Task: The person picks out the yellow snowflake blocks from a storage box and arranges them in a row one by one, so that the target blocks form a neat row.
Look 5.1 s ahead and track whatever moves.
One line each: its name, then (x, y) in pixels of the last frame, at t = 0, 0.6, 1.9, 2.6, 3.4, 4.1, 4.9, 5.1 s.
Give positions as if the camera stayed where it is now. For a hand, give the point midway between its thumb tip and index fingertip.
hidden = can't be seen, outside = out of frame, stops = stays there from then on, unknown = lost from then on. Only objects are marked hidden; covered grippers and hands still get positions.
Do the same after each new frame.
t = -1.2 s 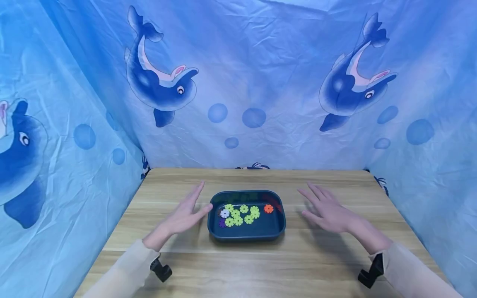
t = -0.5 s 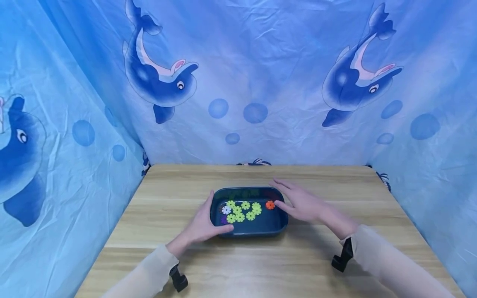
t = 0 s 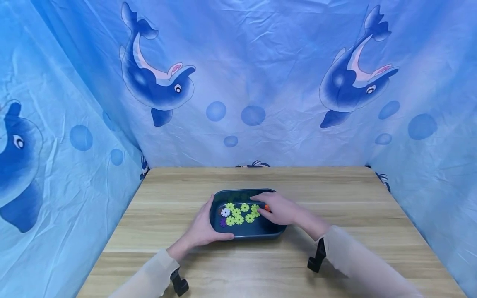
yellow snowflake block: (256, 213) (255, 213) (280, 191) (290, 198) (289, 206) stops
right hand: (249, 206) (246, 216) (272, 194) (283, 201) (283, 211) (284, 214) (277, 189) (270, 188)

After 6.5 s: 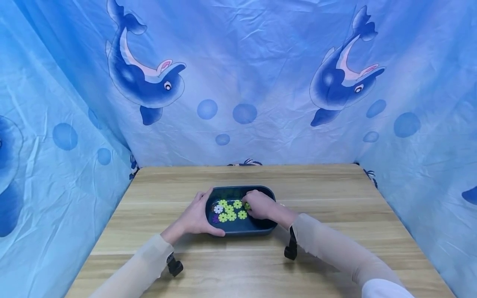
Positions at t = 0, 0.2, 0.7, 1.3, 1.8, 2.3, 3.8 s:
yellow snowflake block: (247, 205) (248, 205) (256, 191) (277, 186) (286, 191) (287, 198) (290, 207)
right hand: (240, 210) (240, 209) (248, 195) (270, 188) (280, 194) (282, 202) (284, 203)

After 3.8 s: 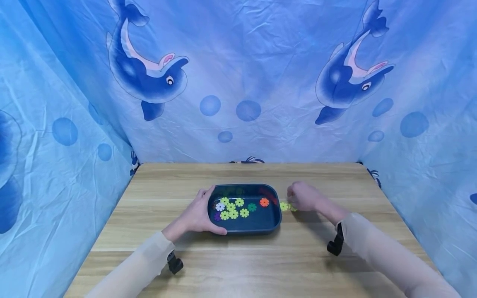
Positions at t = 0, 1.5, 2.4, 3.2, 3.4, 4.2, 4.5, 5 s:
yellow snowflake block: (244, 213) (244, 213) (243, 212) (261, 190) (272, 186) (298, 192) (301, 197) (302, 205)
right hand: (287, 202) (240, 203) (236, 215) (255, 192) (266, 189) (294, 195) (296, 200) (299, 207)

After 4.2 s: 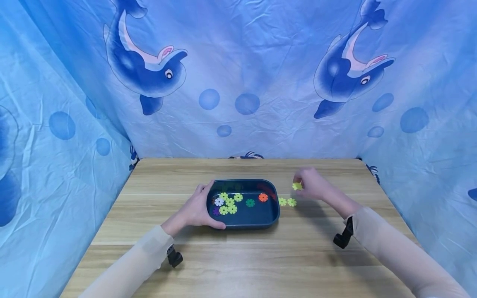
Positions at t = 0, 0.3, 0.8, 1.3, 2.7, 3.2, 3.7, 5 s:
yellow snowflake block: (297, 186) (299, 191) (301, 199) (301, 200) hidden (301, 201) stops
yellow snowflake block: (233, 209) (233, 209) (233, 209) (233, 209) (233, 209) (233, 209) (233, 209) (239, 200)
right hand: (293, 189) (295, 194) (298, 201) (298, 202) (257, 184) (236, 196) (225, 209) (232, 204)

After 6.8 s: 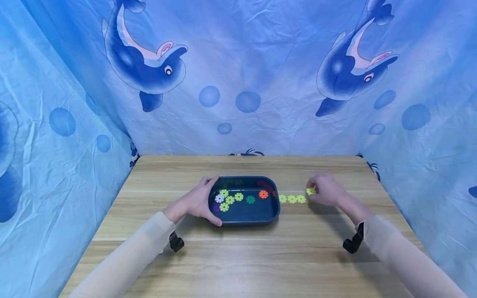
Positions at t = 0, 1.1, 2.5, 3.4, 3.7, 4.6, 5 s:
yellow snowflake block: (238, 197) (238, 197) (238, 197) (238, 197) (239, 196) (241, 195) (247, 188)
right hand: (306, 194) (306, 201) (249, 177) (233, 197) (232, 200) (233, 198) (239, 191)

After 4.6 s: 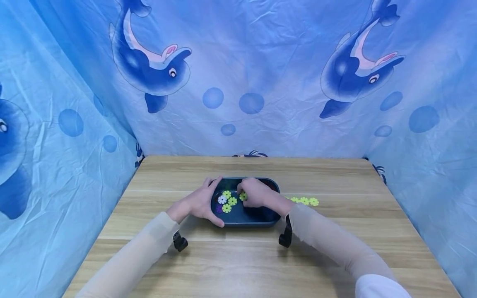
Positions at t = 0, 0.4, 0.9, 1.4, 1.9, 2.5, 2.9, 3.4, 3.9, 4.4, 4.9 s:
yellow snowflake block: (243, 196) (249, 189) (268, 181) (296, 177) (313, 183) (319, 190) (320, 195) (322, 199) (322, 199) (323, 200) hidden
right hand: (236, 200) (241, 192) (262, 184) (290, 180) (308, 186) (313, 193) (317, 199) (319, 202) (318, 199) (300, 176) (273, 174)

